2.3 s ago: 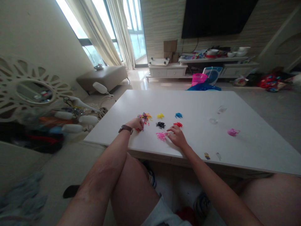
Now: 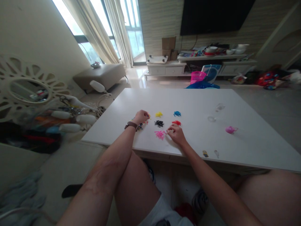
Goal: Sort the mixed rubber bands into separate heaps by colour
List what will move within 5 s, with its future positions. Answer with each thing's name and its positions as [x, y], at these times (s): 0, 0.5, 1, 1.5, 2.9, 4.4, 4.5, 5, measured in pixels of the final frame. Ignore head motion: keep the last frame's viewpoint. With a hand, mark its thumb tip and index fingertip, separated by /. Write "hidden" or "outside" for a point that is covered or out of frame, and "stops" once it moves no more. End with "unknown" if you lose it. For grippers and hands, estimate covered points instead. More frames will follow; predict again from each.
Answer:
yellow rubber band: hidden hidden hidden hidden [166, 128] [166, 127] [165, 126] [154, 114]
left hand: [149, 118]/[149, 118] [149, 121]/[150, 121] [163, 127]/[163, 127] [166, 130]/[166, 128] [165, 128]/[165, 128] [164, 127]/[164, 127] [164, 127]/[164, 127] [154, 114]/[153, 115]
right hand: [167, 131]/[168, 133] [167, 130]/[168, 133] [167, 128]/[167, 125] [166, 129]/[166, 129] [168, 129]/[167, 131] [169, 128]/[168, 130] [169, 128]/[168, 130] [170, 128]/[168, 126]

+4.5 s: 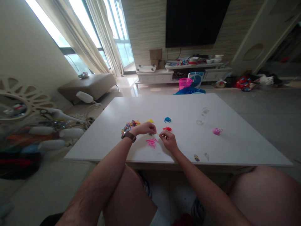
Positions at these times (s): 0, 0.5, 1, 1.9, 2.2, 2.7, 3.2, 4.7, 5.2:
yellow rubber band: [157, 134] [145, 122] [147, 120] hidden hidden hidden hidden hidden hidden
red rubber band: hidden hidden hidden [160, 134] [159, 133] [157, 136] [169, 130] hidden hidden
blue rubber band: hidden hidden hidden hidden hidden hidden hidden [162, 129] [171, 119]
left hand: [155, 134]/[155, 134] [145, 122]/[144, 123] [148, 119]/[147, 121] [160, 135]/[161, 134] [158, 133]/[158, 131] [156, 128]/[152, 127] [158, 137]/[158, 135] [156, 129]/[155, 126] [132, 124]/[131, 123]
right hand: [160, 135]/[160, 138] [161, 135]/[159, 133] [161, 136]/[159, 134] [160, 135]/[158, 134] [161, 134]/[159, 135] [159, 138]/[158, 138] [170, 130]/[170, 131] [165, 130]/[164, 132] [172, 119]/[172, 120]

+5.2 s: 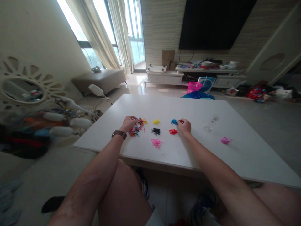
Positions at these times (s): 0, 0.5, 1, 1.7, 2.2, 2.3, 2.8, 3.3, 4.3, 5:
left hand: [139, 122]/[138, 121] [138, 131]/[138, 130] [139, 127]/[137, 127] [138, 128]/[137, 128] [141, 127]/[139, 126] [140, 127]/[140, 126] [140, 127]/[138, 127] [141, 126]/[139, 127] [138, 133]/[138, 131] [153, 137]/[151, 135]
right hand: [178, 121]/[178, 122] [179, 125]/[178, 124] [174, 133]/[172, 132] [173, 134]/[171, 134] [173, 134]/[171, 134] [173, 134]/[171, 134] [172, 135]/[171, 134] [172, 135]/[171, 135] [172, 136]/[170, 136] [164, 138]/[164, 138]

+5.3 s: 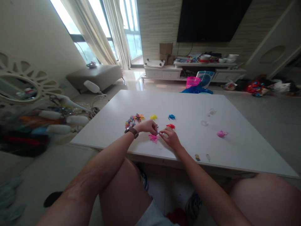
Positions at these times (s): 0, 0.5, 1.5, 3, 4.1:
black rubber band: hidden hidden [161, 129] [151, 123] hidden
left hand: [157, 135]/[156, 133] [157, 132]/[158, 129] [161, 132]/[159, 131] [151, 124]/[151, 124] [159, 130]/[161, 129]
right hand: [160, 134]/[159, 134] [161, 133]/[161, 135] [163, 130]/[164, 133] [165, 130]/[165, 133] [162, 131]/[162, 130]

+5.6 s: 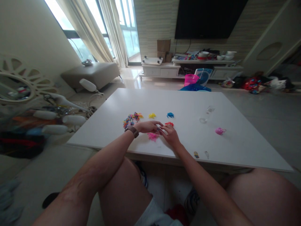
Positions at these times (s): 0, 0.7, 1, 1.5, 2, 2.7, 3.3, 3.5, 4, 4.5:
blue rubber band: [160, 128] [162, 128] [174, 116] [174, 115] hidden hidden hidden hidden hidden hidden
left hand: [159, 131]/[164, 127] [160, 129]/[161, 126] [137, 112]/[137, 110] [130, 115]/[131, 115] [130, 127]/[132, 125] [130, 126]/[132, 124] [131, 124]/[131, 124] [131, 123]/[133, 122] [132, 123]/[133, 124] [131, 122]/[131, 122]
right hand: [160, 131]/[158, 129] [162, 130]/[161, 130] [175, 116]/[175, 117] [175, 114]/[175, 115] [165, 127]/[163, 128] [165, 127]/[164, 128] stops

